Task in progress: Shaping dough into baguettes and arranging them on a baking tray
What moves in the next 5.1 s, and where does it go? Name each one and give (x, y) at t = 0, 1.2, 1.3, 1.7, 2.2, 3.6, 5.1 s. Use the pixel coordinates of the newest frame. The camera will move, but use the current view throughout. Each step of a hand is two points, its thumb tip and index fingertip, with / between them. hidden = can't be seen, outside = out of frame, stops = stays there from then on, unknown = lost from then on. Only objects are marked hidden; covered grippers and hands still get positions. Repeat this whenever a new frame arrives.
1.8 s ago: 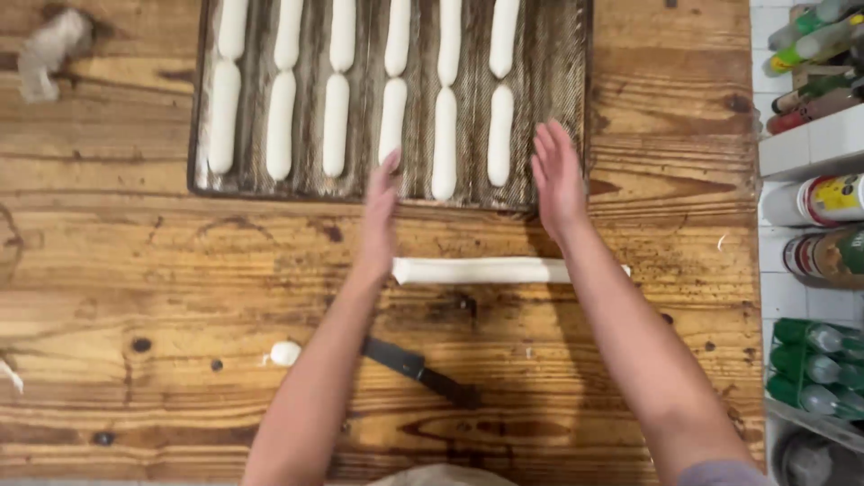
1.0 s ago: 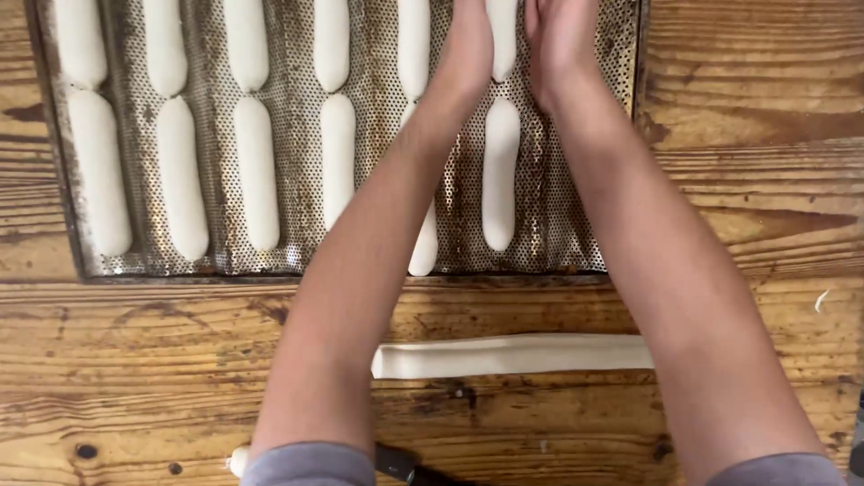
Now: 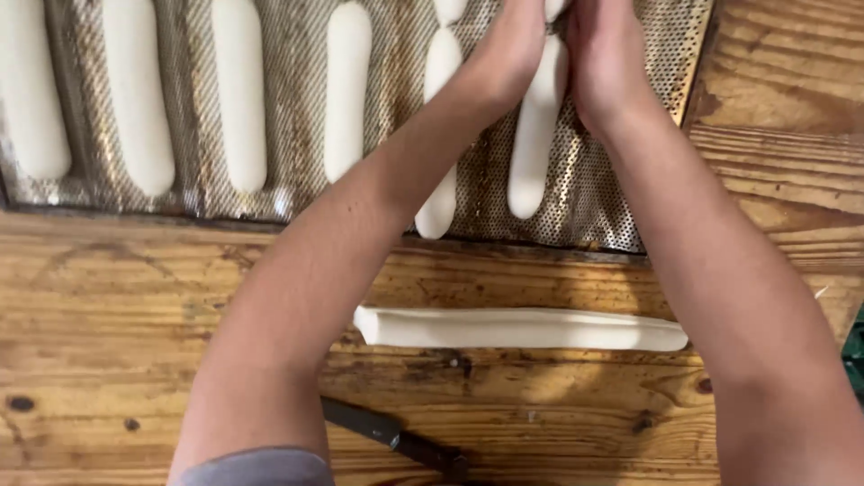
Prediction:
black-handled knife: (394, 437) (394, 437) (394, 437) (380, 426) (397, 423) (228, 407) (228, 407)
small dough scrap: (212, 434) (212, 434) (212, 434) (187, 434) outside outside hidden
long dough rope: (521, 328) (521, 328) (521, 328) (521, 328) (521, 328) (510, 344) (522, 428)
left hand: outside (443, 435)/(456, 394) outside/(428, 459) (233, 455)/(217, 443) outside (455, 334)/(433, 296) (431, 387)/(394, 370)
right hand: outside (561, 242)/(561, 177) (528, 378)/(527, 345) (451, 448)/(458, 418) (450, 441)/(464, 418) (545, 342)/(562, 297) (521, 380)/(567, 313)

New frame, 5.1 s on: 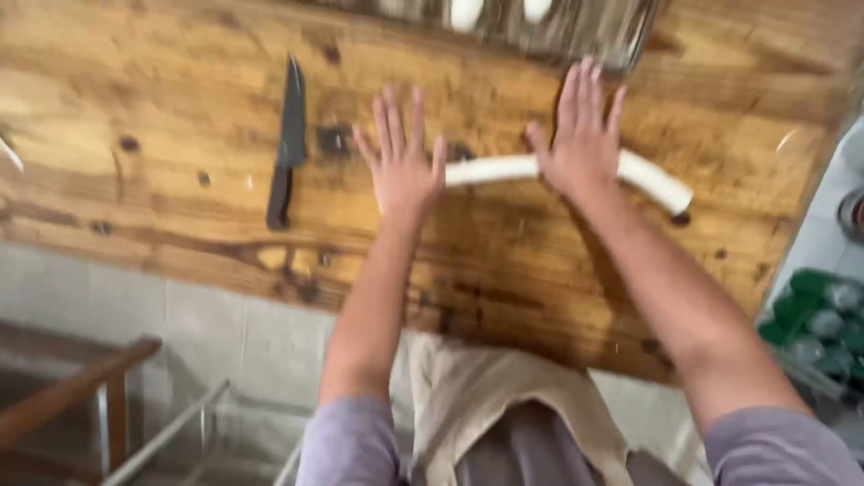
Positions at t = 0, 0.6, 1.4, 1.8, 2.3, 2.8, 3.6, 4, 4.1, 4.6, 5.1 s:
long dough rope: (520, 166) (544, 162) (551, 164) (535, 254) (504, 229) (503, 189) (506, 250) (518, 163) (521, 188) (513, 249) (507, 275)
left hand: (449, 150)/(424, 107) (443, 151)/(413, 103) (419, 141)/(398, 102) (452, 286)/(438, 248) (426, 258)/(415, 234) (458, 182)/(441, 131) (413, 273)/(384, 231) (371, 102)/(335, 57) (388, 152)/(362, 110) (397, 264)/(380, 229) (385, 286)/(371, 250)
right hand: (525, 131)/(571, 80) (608, 125)/(656, 71) (661, 118)/(709, 71) (643, 261)/(650, 225) (600, 243)/(599, 213) (508, 174)/(524, 129) (596, 283)/(607, 246) (676, 143)/(723, 94) (652, 195)/(679, 155) (615, 297)/(637, 264) (641, 328)/(656, 294)

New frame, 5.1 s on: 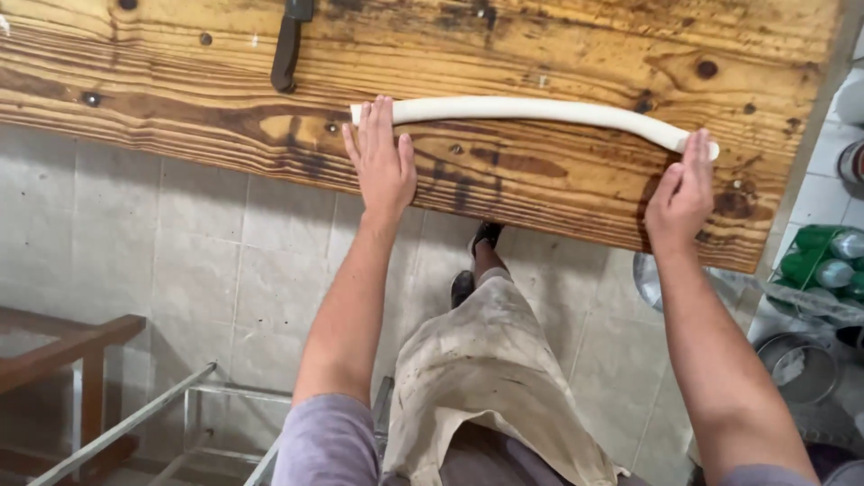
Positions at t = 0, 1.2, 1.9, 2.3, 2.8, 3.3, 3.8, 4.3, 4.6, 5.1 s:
long dough rope: (537, 108) (555, 19) outside (555, 63) (565, 5) outside (560, 7) (555, 6) (547, 10) (534, 16)
dough end with thin tail: hidden hidden hidden hidden hidden hidden hidden (762, 17) outside outside
left hand: (404, 135)/(389, 99) outside outside (412, 41)/(407, 5) (412, 3)/outside outside (429, 35)/(428, 6) (426, 31)/(419, 6) (420, 30)/(418, 7) (420, 36)/(419, 14)
right hand: (681, 165)/(694, 133) (743, 27)/outside outside (728, 47)/(738, 1) outside outside outside outside outside outside

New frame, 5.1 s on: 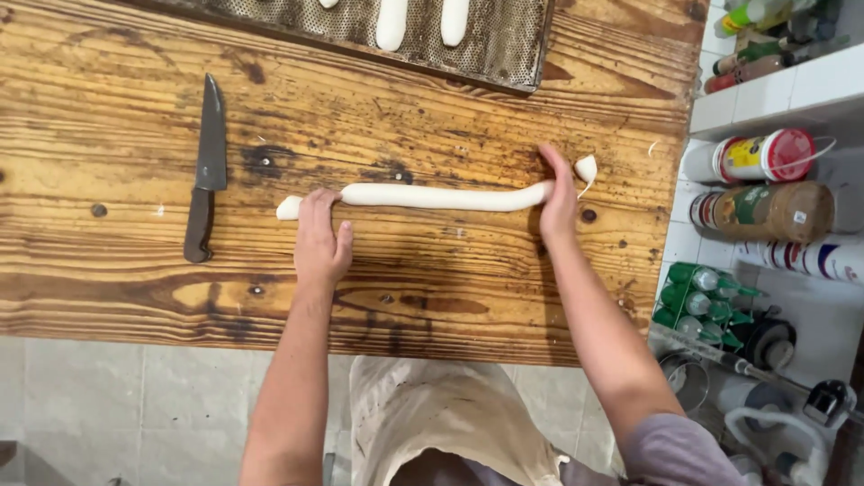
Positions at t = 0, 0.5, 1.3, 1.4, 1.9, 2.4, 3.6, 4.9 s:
long dough rope: (445, 198) (451, 199) (436, 192) (433, 188) (432, 210) (443, 214) (441, 169) hidden
left hand: (343, 223)/(340, 197) (341, 223)/(343, 199) (340, 229)/(342, 203) (339, 229)/(341, 203) (331, 231)/(341, 206) (328, 228)/(336, 199) (332, 224)/(334, 198) (391, 182)/(381, 134)
right hand: (562, 178)/(547, 151) (480, 287)/(472, 260) (453, 124)/(437, 100) (449, 114)/(431, 95) (442, 188)/(433, 157) (458, 203)/(456, 173) (456, 114)/(449, 85) (399, 169)/(397, 129)

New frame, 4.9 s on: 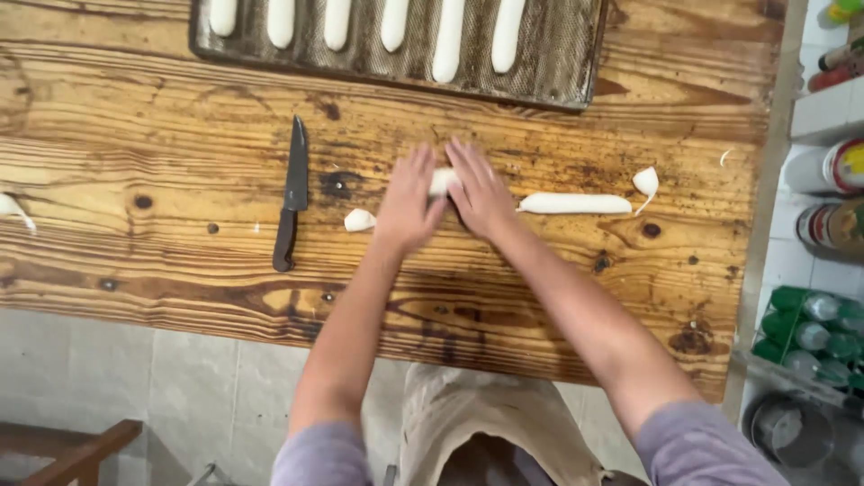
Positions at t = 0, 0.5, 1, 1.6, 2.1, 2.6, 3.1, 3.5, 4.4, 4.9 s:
short dough baguette: (443, 181) (443, 177) (447, 195) (454, 233) (486, 240) (563, 27) outside (565, 11) stops
short dough baguette: (575, 204) (575, 204) (575, 204) (575, 204) (575, 204) (575, 204) (575, 204) (575, 204) (570, 182) (594, 161)
left hand: (443, 200)/(434, 157) (449, 171)/(430, 132) (463, 215)/(439, 170) (441, 257)/(433, 225) (480, 271)/(478, 246) (548, 48)/(513, 42) outside outside (547, 157)/(552, 136) (604, 164)/(592, 113)
right hand: (450, 188)/(448, 151) (451, 165)/(453, 127) (446, 216)/(450, 171) (481, 245)/(480, 215) (485, 221)/(496, 199) outside outside outside (585, 188)/(595, 159) (598, 173)/(615, 136)

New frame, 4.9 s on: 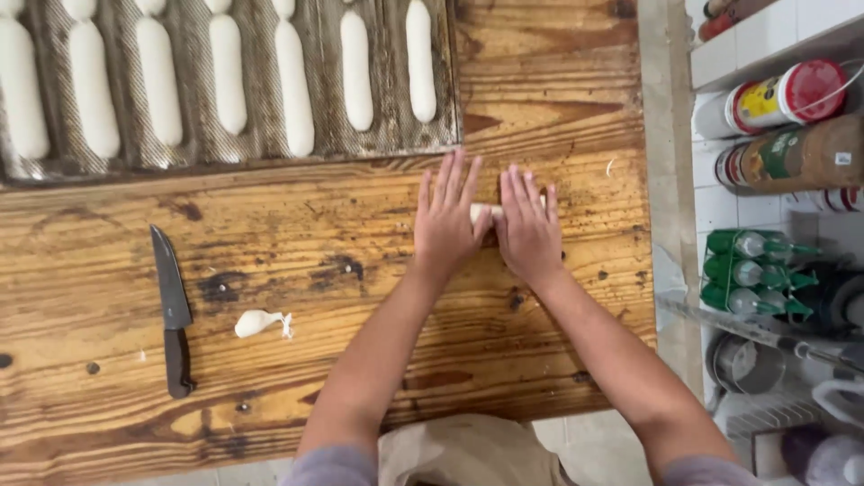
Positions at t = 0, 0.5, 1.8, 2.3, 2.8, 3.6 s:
short dough baguette: (486, 212) (475, 236) (436, 102) outside outside outside
left hand: (493, 217)/(470, 167) (482, 248)/(455, 200) (454, 131)/(456, 122) outside outside (290, 318)/(267, 292)
right hand: (494, 221)/(502, 182) (477, 254)/(493, 211) (462, 87)/(435, 83) unknown

